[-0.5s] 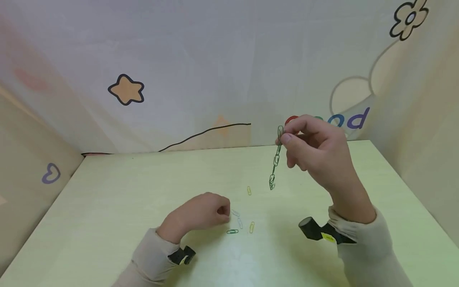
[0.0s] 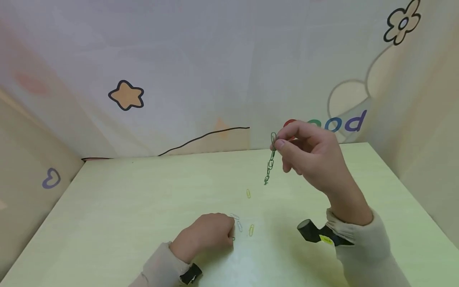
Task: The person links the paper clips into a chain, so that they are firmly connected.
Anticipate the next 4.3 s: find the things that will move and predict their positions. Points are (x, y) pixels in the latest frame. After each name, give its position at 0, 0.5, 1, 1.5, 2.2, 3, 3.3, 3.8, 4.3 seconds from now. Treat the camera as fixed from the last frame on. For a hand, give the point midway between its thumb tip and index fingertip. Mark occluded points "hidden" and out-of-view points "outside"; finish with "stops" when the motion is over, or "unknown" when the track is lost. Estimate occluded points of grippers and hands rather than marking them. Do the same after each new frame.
green paper clip chain: (271, 161) (269, 167) (266, 176) (260, 185) (241, 189) (251, 183) (241, 187) (266, 194) (297, 186)
green paper clip: (233, 238) (233, 238) (232, 212) (230, 170) (233, 156) (235, 154) (242, 161) (242, 157) (264, 138)
left hand: (228, 233) (231, 233) (229, 233) (228, 172) (236, 159) (234, 155) (241, 158) (239, 152) (238, 196)
right hand: (277, 146) (274, 149) (270, 150) (264, 157) (246, 164) (253, 159) (247, 158) (254, 164) (276, 148)

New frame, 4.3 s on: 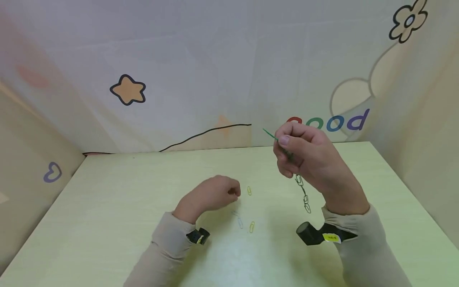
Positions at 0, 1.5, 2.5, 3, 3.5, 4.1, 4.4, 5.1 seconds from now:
green paper clip chain: (301, 183) (278, 192) (273, 195) (278, 191) (272, 196) (271, 200) (275, 205) (280, 198)
green paper clip: (270, 134) (239, 163) (238, 164) (244, 159) (241, 164) stops
white paper clip: (235, 214) (227, 161) (228, 161) (233, 165) (233, 165) (234, 166) (237, 167) (229, 167)
left hand: (240, 193) (231, 164) (230, 164) (233, 169) (234, 169) (234, 170) (237, 172) (224, 168)
right hand: (280, 145) (253, 165) (250, 167) (258, 161) (254, 166) (250, 168) stops

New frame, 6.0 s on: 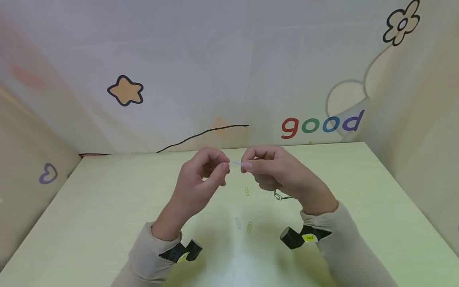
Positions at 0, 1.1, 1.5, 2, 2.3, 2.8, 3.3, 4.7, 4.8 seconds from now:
green paper clip chain: (280, 196) (302, 185) (286, 192) (276, 196) (299, 205) (268, 177) (260, 175) (259, 207) (266, 207)
white paper clip: (236, 163) (274, 134) (262, 142) (252, 155) (241, 169) (238, 171) (234, 158) (234, 168) (235, 167)
white paper clip: (238, 223) (239, 217) (240, 215) (231, 177) (229, 172) (233, 173) (229, 162) (225, 164) (225, 164)
left hand: (231, 165) (237, 218) (241, 206) (230, 176) (224, 173) (229, 174) (228, 170) (225, 166) (223, 165)
right hand: (249, 168) (278, 145) (270, 151) (262, 160) (253, 172) (247, 178) (238, 171) stops

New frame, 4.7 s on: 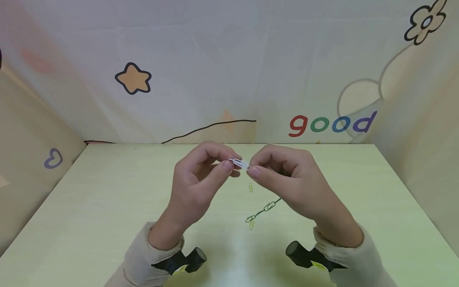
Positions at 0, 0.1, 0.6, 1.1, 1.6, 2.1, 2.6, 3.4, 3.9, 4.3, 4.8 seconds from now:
green paper clip chain: (268, 207) (276, 208) (265, 213) (266, 211) (273, 209) (256, 207) (265, 205) (311, 187) (310, 186) (307, 191) (298, 199)
white paper clip: (245, 166) (245, 165) (238, 170) (242, 168) (245, 170) (247, 177) (247, 174) hidden hidden hidden hidden
white paper clip: (237, 162) (237, 163) (232, 166) (235, 170) (233, 172) (239, 173) (240, 171) (287, 145) (306, 137) (293, 142) (271, 151)
yellow paper clip: (252, 224) (252, 224) (252, 224) (252, 224) (252, 224) (252, 224) (252, 224) hidden hidden (252, 211) (256, 175)
left hand: (234, 163) (233, 162) (229, 162) (227, 170) (226, 167) (229, 164) (233, 163) (257, 208) (251, 216) (252, 206) (254, 170)
right hand: (252, 173) (251, 171) (246, 175) (250, 170) (254, 170) (244, 179) (247, 179) (292, 152) (312, 146) (299, 151) (277, 158)

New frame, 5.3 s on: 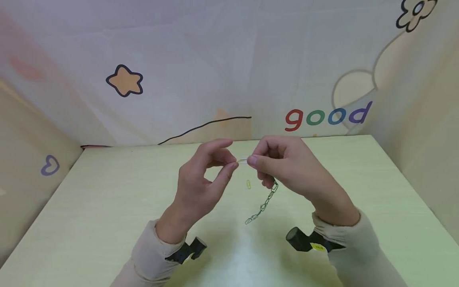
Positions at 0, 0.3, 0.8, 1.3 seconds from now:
green paper clip chain: (268, 200) (283, 198) (281, 196) (251, 198)

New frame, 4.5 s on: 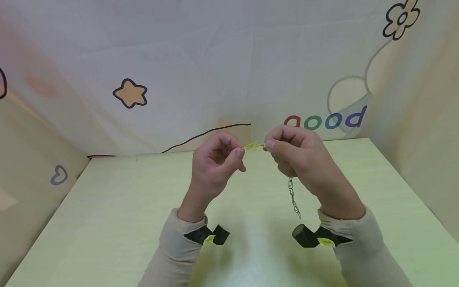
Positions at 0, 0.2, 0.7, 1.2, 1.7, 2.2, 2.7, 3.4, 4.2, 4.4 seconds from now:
green paper clip chain: (293, 195) (285, 193) (277, 194) (275, 194) (266, 201) (273, 193) (275, 193) (273, 194) (289, 191) (274, 157)
white paper clip: hidden hidden hidden hidden hidden hidden hidden hidden (250, 152) (238, 148)
white paper clip: hidden hidden hidden hidden hidden hidden hidden hidden (238, 148) (224, 144)
yellow paper clip: (258, 146) (260, 144) (261, 137) (267, 133) (261, 137) (259, 138) (257, 138) (251, 140) (223, 143) (209, 140)
yellow paper clip: (250, 147) (252, 146) (255, 142) (256, 142) (251, 143) (252, 144) (252, 142) (243, 148) (209, 138) (193, 136)
left hand: (242, 153) (245, 153) (248, 149) (247, 152) (244, 151) (243, 150) (244, 149) (241, 143) (206, 134) (190, 128)
right hand: (268, 148) (268, 146) (272, 142) (281, 139) (271, 141) (268, 142) (266, 142) (259, 143) (264, 160) (271, 161)

